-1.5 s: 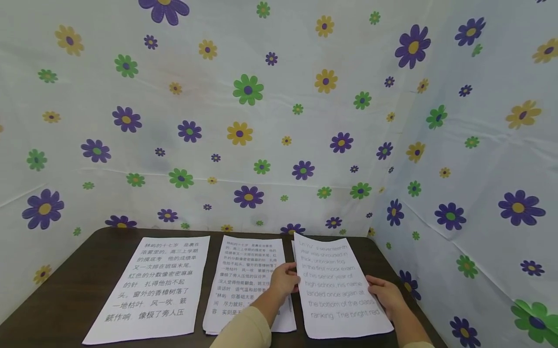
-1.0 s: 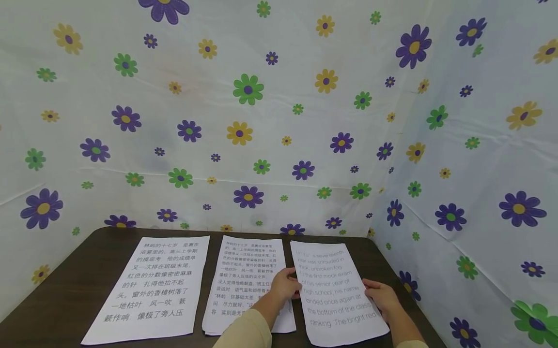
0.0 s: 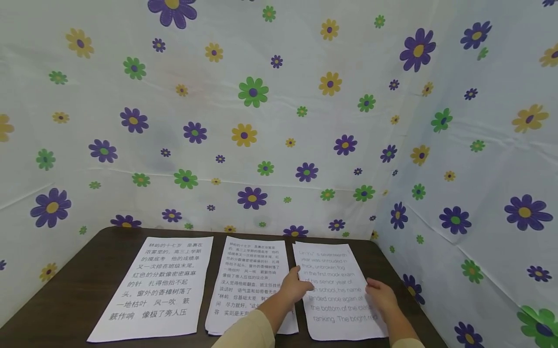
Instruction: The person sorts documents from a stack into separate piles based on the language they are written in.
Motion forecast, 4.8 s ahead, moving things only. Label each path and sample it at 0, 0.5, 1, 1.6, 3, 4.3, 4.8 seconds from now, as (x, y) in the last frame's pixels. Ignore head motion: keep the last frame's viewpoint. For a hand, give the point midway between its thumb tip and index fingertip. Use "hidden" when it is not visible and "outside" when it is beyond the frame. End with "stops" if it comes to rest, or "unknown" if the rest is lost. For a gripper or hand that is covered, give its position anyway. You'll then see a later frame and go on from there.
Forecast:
left hand: (306, 279) (292, 270) (253, 265) (219, 265) (217, 276) (219, 283) (221, 277)
right hand: (370, 286) (362, 276) (341, 271) (314, 269) (294, 274) (290, 284) (292, 280)

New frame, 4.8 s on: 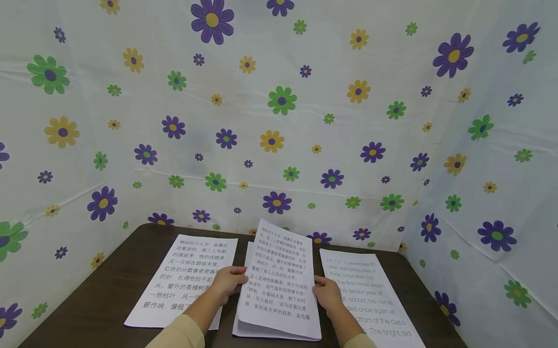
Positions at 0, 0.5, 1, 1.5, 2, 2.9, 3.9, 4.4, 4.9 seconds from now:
white sheet with small Chinese text: (280, 277) (279, 274) (274, 268) (261, 264) (245, 263) (209, 266) (193, 275) (191, 277) (192, 282)
left hand: (245, 277) (244, 272) (238, 265) (223, 262) (206, 261) (168, 266) (152, 273) (151, 276) (149, 277)
right hand: (315, 286) (316, 276) (312, 270) (298, 265) (283, 264) (248, 267) (232, 277) (230, 280) (228, 281)

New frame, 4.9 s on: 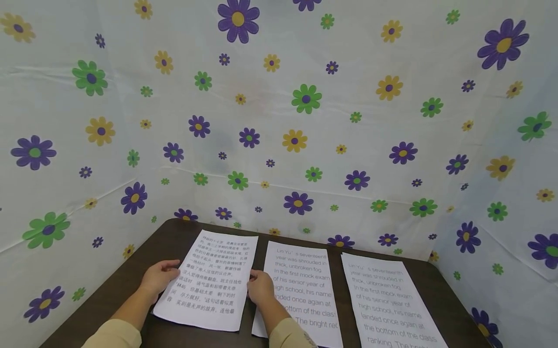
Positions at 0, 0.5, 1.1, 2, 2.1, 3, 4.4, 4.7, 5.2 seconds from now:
left hand: (173, 270) (172, 268) (186, 254) (222, 251) (225, 251) (248, 251) (259, 264) (258, 268) (258, 275)
right hand: (248, 280) (246, 281) (250, 269) (271, 265) (275, 265) (306, 263) (337, 278) (339, 284) (338, 289)

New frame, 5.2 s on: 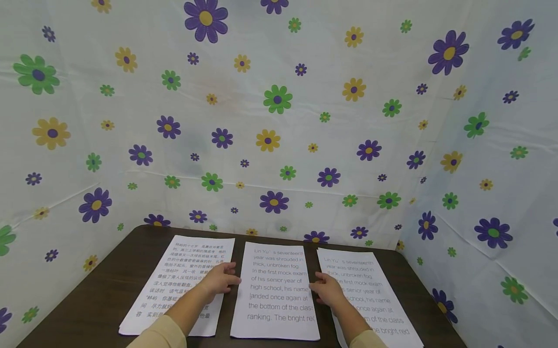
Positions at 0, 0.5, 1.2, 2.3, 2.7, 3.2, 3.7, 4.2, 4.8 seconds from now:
white sheet with English text: (276, 288) (273, 288) (274, 291) (272, 287) (272, 283) (272, 276) (273, 270) (283, 267) (307, 270)
left hand: (235, 276) (238, 280) (239, 284) (237, 283) (236, 283) (234, 277) (235, 267) (245, 262) (269, 261)
right hand: (315, 283) (310, 285) (306, 287) (306, 289) (307, 283) (306, 277) (310, 270) (321, 267) (345, 271)

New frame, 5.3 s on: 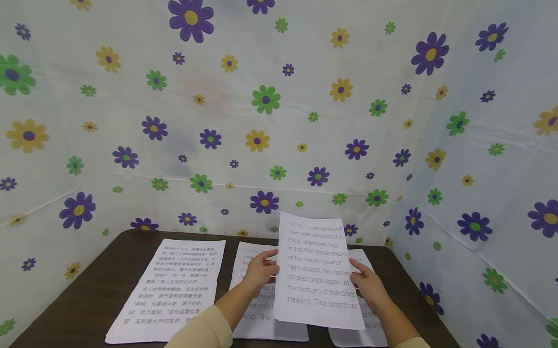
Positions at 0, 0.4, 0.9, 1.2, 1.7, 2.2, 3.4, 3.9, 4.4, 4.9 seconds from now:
white sheet with English text: (316, 269) (330, 271) (344, 278) (350, 281) (353, 291) (352, 298) (351, 297) stops
left hand: (277, 261) (291, 265) (305, 270) (313, 274) (315, 283) (315, 293) (312, 288) (286, 272) (258, 261) (236, 259)
right hand: (353, 270) (366, 273) (379, 278) (385, 283) (385, 289) (384, 293) (382, 287) (365, 276) (349, 270) (331, 270)

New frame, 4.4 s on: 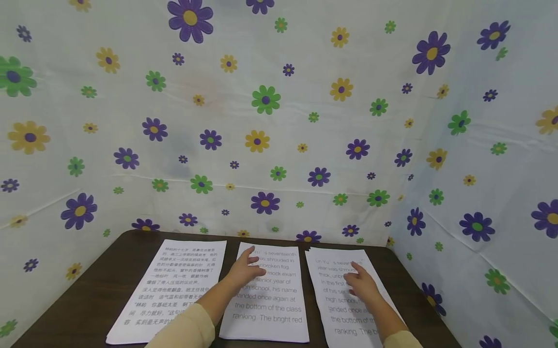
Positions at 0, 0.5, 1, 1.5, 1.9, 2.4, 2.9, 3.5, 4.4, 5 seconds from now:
white sheet with English text: (266, 289) (266, 289) (266, 289) (266, 289) (265, 291) (265, 290) (266, 285) (265, 273) (281, 270) (293, 270)
left hand: (259, 262) (236, 260) (225, 262) (227, 274) (229, 278) (230, 278) (230, 279) (227, 273) (242, 265) (257, 264)
right hand: (350, 271) (332, 270) (316, 271) (305, 278) (301, 280) (299, 280) (300, 282) (300, 273) (317, 271) (332, 271)

